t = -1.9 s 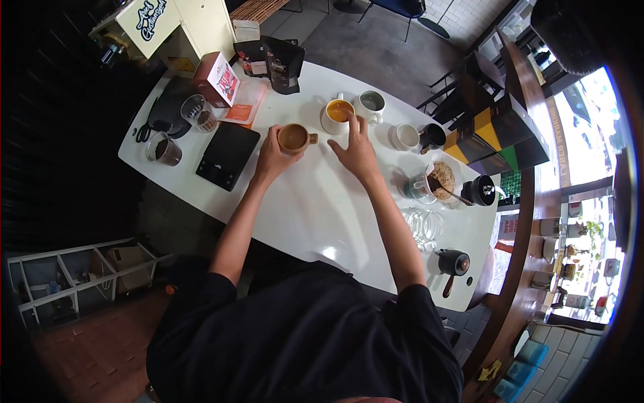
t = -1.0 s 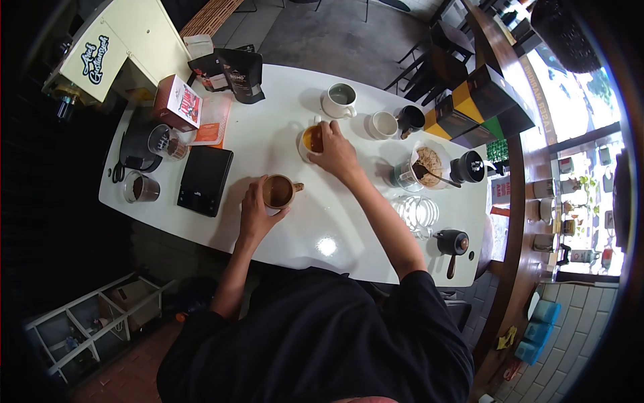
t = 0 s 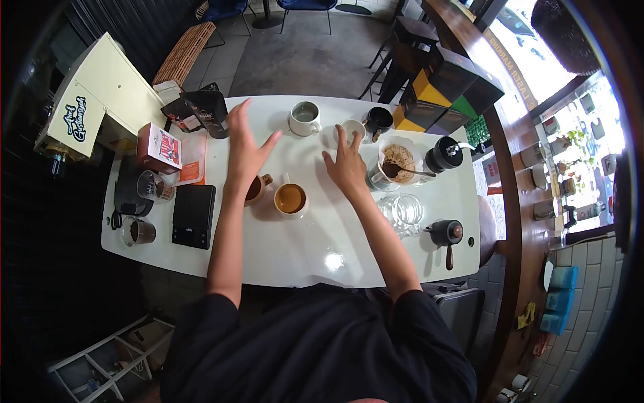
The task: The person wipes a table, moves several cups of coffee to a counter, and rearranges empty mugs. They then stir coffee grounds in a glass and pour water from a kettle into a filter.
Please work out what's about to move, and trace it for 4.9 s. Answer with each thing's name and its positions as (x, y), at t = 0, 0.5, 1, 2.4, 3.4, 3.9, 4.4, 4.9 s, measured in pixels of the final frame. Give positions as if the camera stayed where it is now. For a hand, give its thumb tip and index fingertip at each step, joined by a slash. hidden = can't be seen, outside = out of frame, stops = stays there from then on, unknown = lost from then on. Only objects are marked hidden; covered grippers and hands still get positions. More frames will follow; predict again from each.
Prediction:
white mug with grey inside: (305, 117) (308, 114) (313, 128) (301, 156) stops
small white cup: (351, 131) (350, 131) (342, 135) (331, 182) stops
black mug with wooden handle: (378, 120) (378, 120) (378, 120) (380, 121) (362, 140) (354, 150) stops
coffee dripper with paper filter: (399, 162) (399, 162) (399, 162) (399, 162) (399, 162) (399, 162) (398, 164) (418, 156)
left hand: (278, 134)/(250, 100) (322, 134)/(314, 99) (321, 151)/(320, 118) (370, 136)/(391, 113) (350, 155)/(369, 126) (336, 163)/(360, 137) (393, 144)/(388, 148) (417, 124)/(405, 133)
right hand: (324, 155)/(338, 126) (338, 144)/(358, 119) (330, 147)/(349, 123) (406, 213)/(416, 202) (418, 173)/(411, 170) (412, 175)/(406, 175) (413, 174)/(405, 176) (434, 171)/(425, 173)

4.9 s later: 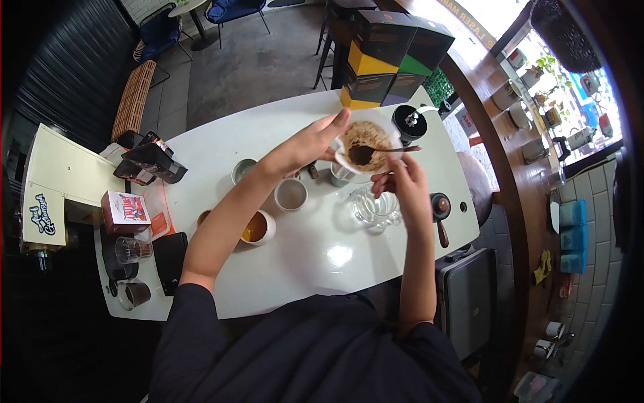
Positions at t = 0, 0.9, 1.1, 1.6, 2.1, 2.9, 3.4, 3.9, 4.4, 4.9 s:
coffee dripper with paper filter: (366, 143) (393, 192) stops
clear ribbed glass of coffee grounds: (133, 250) (133, 250) (133, 250) (133, 250) (133, 250) (129, 247) (124, 263) (153, 294) (229, 305) (333, 292)
metal spoon: hidden hidden hidden hidden hidden (102, 277) (102, 277) (145, 302) hidden hidden
left hand: (349, 110)/(346, 121) (372, 170)/(370, 172) (375, 173)/(370, 172) (364, 195)/(349, 181) (245, 277)/(248, 280) (141, 241)/(123, 247) (137, 259)/(111, 258) (168, 301)/(132, 277) (250, 315)/(207, 288) (349, 305)/(319, 273)
right hand: (391, 155)/(382, 159) (416, 199)/(407, 205) (417, 199)/(409, 205) (434, 211)/(427, 213) (374, 285)/(371, 290) (191, 321)/(196, 324) (167, 319)/(168, 316) (162, 311)/(157, 302) (244, 313)/(231, 308) (360, 304)/(355, 296)

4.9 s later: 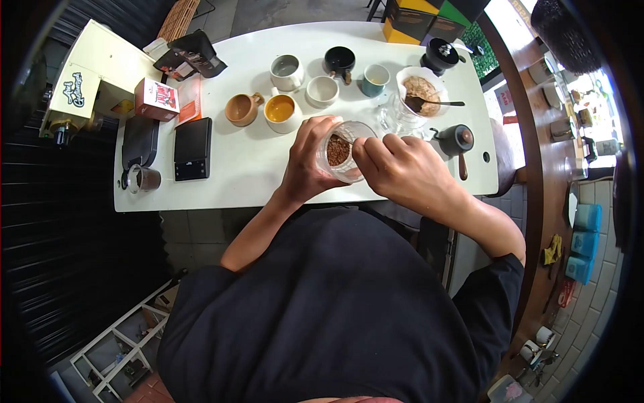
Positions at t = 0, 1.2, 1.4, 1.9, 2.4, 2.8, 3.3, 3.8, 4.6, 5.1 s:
clear ribbed glass of coffee grounds: (348, 151) (373, 145) (387, 141) (407, 132) (395, 123) (394, 119) (392, 116) (386, 121) (396, 125) (386, 127)
metal spoon: hidden (395, 145) (411, 142) (400, 140) (403, 137) (410, 130) (444, 108) (427, 116) (404, 133) (435, 111)
left hand: (362, 176)/(339, 119) (389, 167)/(361, 118) (401, 164)/(374, 114) (414, 149)/(401, 102) (404, 141)/(385, 96) (405, 141)/(384, 93) (400, 136)/(382, 90) (395, 140)/(374, 96) (406, 142)/(388, 99) (396, 146)/(377, 101)
right hand: (375, 163)/(370, 147) (411, 141)/(415, 148) (427, 140)/(435, 146) (417, 149)/(427, 150) (424, 126)/(418, 139) (436, 122)/(428, 136) (466, 109)/(458, 126) (449, 129)/(462, 139) (433, 122)/(430, 133) (451, 118)/(461, 128)

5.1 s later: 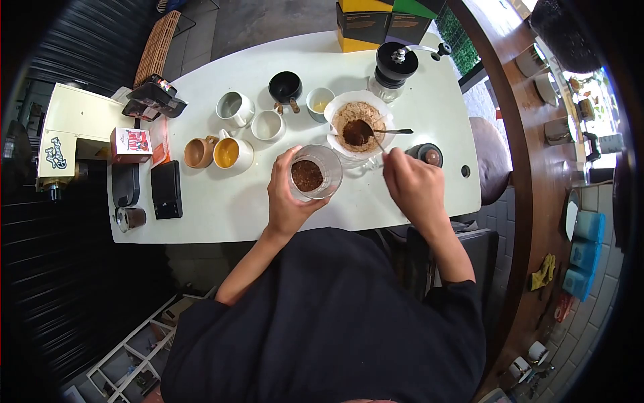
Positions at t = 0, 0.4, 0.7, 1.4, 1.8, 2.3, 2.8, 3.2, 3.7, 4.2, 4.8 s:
clear ribbed glass of coffee grounds: (315, 172) (305, 184) (270, 187) (156, 204) (123, 188) (126, 178) (130, 177) stops
metal spoon: (377, 142) (344, 182) (282, 186) (184, 192) (125, 182) hidden hidden hidden hidden hidden hidden
left hand: (330, 191)/(298, 148) (323, 202)/(288, 160) (289, 204)/(246, 168) (174, 211)/(138, 197) (131, 184)/(115, 184) (134, 174)/(120, 177) (138, 172)/(124, 175) (130, 188)/(114, 197) (187, 187)/(185, 185) (291, 140)/(292, 133) (335, 174)/(323, 144)
right hand: (388, 156)/(401, 168) (358, 198)/(374, 211) (265, 200)/(282, 199) (151, 211)/(161, 198) (144, 204)/(150, 196) (146, 204)/(150, 205) (144, 206)/(149, 208) (148, 212)/(154, 213) (238, 224)/(243, 227) (458, 192)/(445, 201) (429, 175)/(425, 188)

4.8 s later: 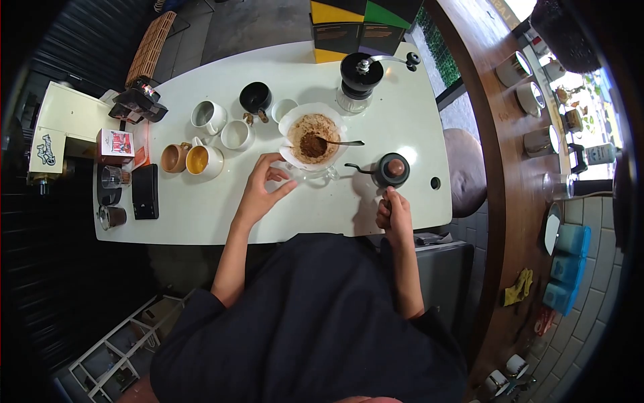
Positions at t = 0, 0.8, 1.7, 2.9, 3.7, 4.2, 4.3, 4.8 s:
black gooseneck kettle: (391, 170) (406, 109) (384, 91) (390, 83) (393, 80) (400, 106) (399, 112) (384, 123)
left hand: (292, 184)/(282, 155) (293, 166)/(293, 163) (291, 167)/(298, 167) (289, 165)/(302, 161) (290, 165)/(301, 167) (286, 165)/(301, 162) (287, 166)/(301, 163) (290, 166)/(300, 168)
right hand: (391, 186)/(386, 200) (402, 138)/(401, 164) (373, 127)/(378, 133) (382, 115)/(385, 124) (384, 113)/(390, 130) (393, 140)/(401, 150) (392, 147)/(400, 157) (375, 161)/(390, 176)

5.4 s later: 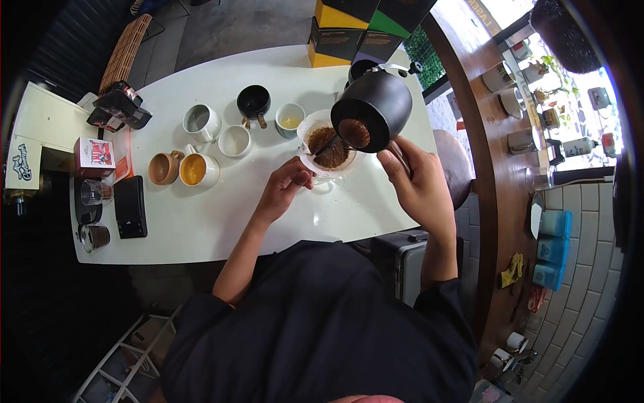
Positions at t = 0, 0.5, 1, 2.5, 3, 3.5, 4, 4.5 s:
black gooseneck kettle: (372, 111) (367, 100) (373, 100) (396, 110) (400, 115) (395, 107) (393, 102) (374, 102)
right hand: (378, 151)/(383, 153) (368, 140)/(382, 147) (375, 139)/(386, 143) (391, 156)/(406, 157) (394, 162)/(408, 155) (404, 158)/(423, 154) (402, 153)/(425, 150) (376, 148)/(395, 149)

